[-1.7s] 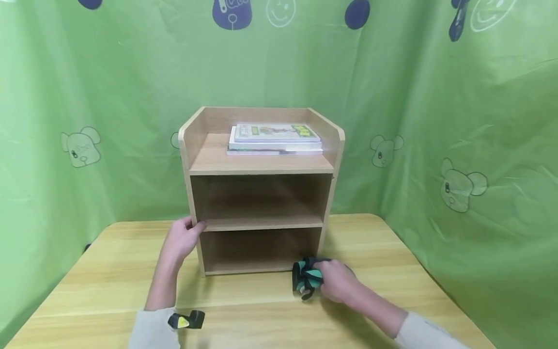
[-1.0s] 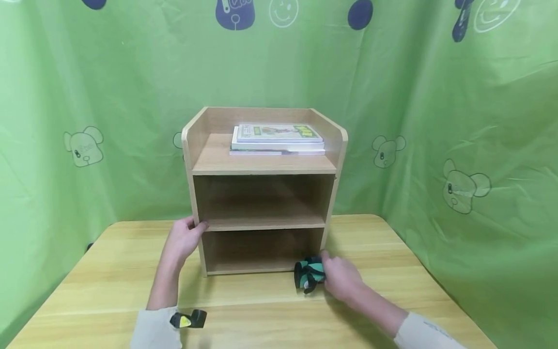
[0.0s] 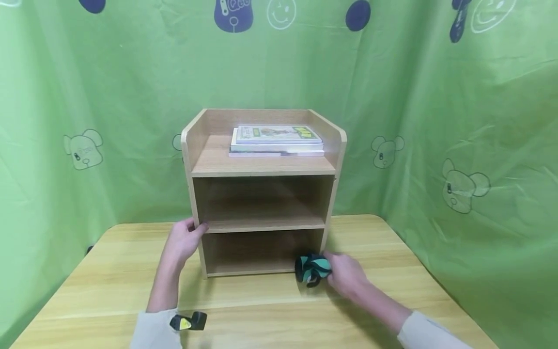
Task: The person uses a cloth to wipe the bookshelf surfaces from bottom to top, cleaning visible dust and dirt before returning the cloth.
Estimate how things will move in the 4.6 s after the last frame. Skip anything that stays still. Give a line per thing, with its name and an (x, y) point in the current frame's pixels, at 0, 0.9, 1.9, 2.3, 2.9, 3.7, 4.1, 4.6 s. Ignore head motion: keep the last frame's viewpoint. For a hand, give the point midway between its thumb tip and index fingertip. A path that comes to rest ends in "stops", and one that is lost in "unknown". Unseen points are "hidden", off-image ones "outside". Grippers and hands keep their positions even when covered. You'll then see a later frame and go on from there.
blue and green cleaning cloth: (313, 269) (330, 211) (352, 158) (337, 212) (319, 265) (328, 272) (346, 249) (339, 242)
right hand: (341, 262) (357, 207) (367, 159) (356, 210) (346, 257) (355, 262) (363, 248) (352, 238)

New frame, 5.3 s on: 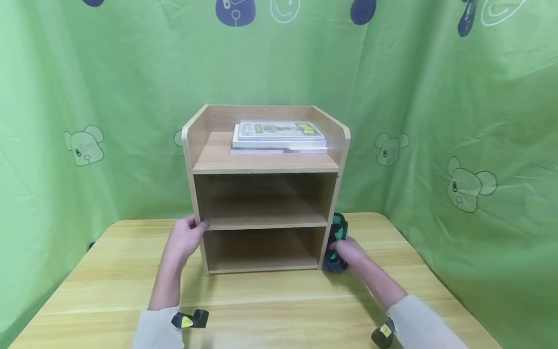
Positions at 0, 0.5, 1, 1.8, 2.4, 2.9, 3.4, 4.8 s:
blue and green cleaning cloth: (337, 242) (338, 246) (345, 227) (370, 136) (357, 171) (342, 220) (338, 237) (362, 178)
right hand: (343, 244) (344, 249) (352, 222) (378, 132) (360, 167) (347, 214) (344, 232) (370, 170)

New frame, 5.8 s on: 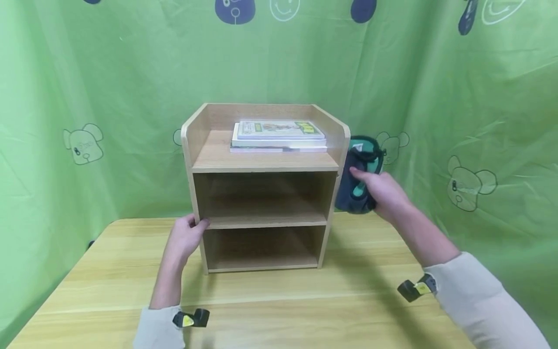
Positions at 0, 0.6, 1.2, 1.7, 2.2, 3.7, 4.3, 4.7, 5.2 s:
blue and green cleaning cloth: (358, 174) (340, 236) (340, 250) (349, 280) (299, 272) (266, 287) (267, 291) stops
right hand: (363, 172) (345, 234) (345, 250) (358, 271) (320, 268) (263, 297) (265, 294) (279, 260) (326, 204)

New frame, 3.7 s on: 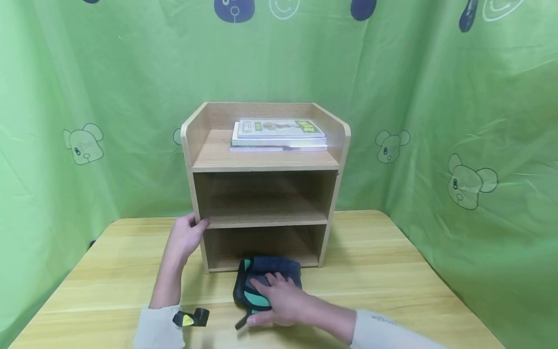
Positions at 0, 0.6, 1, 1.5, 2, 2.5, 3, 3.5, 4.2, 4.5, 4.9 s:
left hand: (223, 217) (224, 218) (224, 218) (224, 220) (224, 219) (223, 218) (224, 218) (212, 212) (302, 269) (306, 292) (303, 296)
right hand: (263, 296) (265, 293) (279, 259) (327, 203) (344, 195) (334, 208) stops

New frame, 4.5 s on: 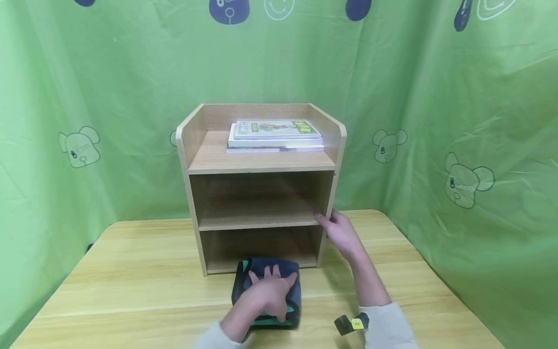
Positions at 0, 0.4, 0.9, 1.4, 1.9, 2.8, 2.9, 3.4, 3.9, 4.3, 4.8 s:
blue and green cleaning cloth: (267, 292) (267, 292) (267, 291) (268, 287) (268, 285) (187, 210) (165, 208) (170, 221) (184, 241) (186, 227) (190, 249)
left hand: (304, 292) (301, 296) (300, 292) (299, 288) (299, 284) (203, 204) (182, 199) (184, 204) (206, 223) (205, 219) (211, 239)

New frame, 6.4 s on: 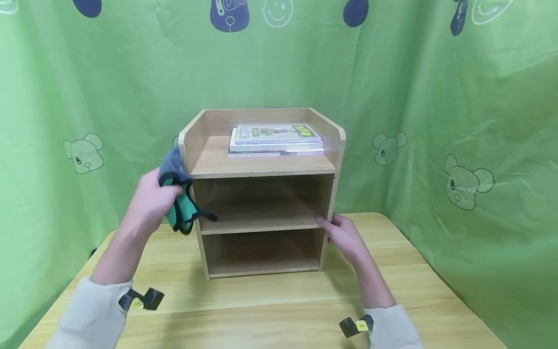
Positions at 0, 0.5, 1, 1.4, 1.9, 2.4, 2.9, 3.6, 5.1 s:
blue and green cleaning cloth: (178, 190) (174, 151) (184, 202) (192, 241) (197, 265) (194, 276) (186, 233) (172, 166) (190, 279)
left hand: (199, 185) (197, 142) (205, 198) (212, 234) (216, 258) (213, 268) (205, 223) (196, 169) (209, 268)

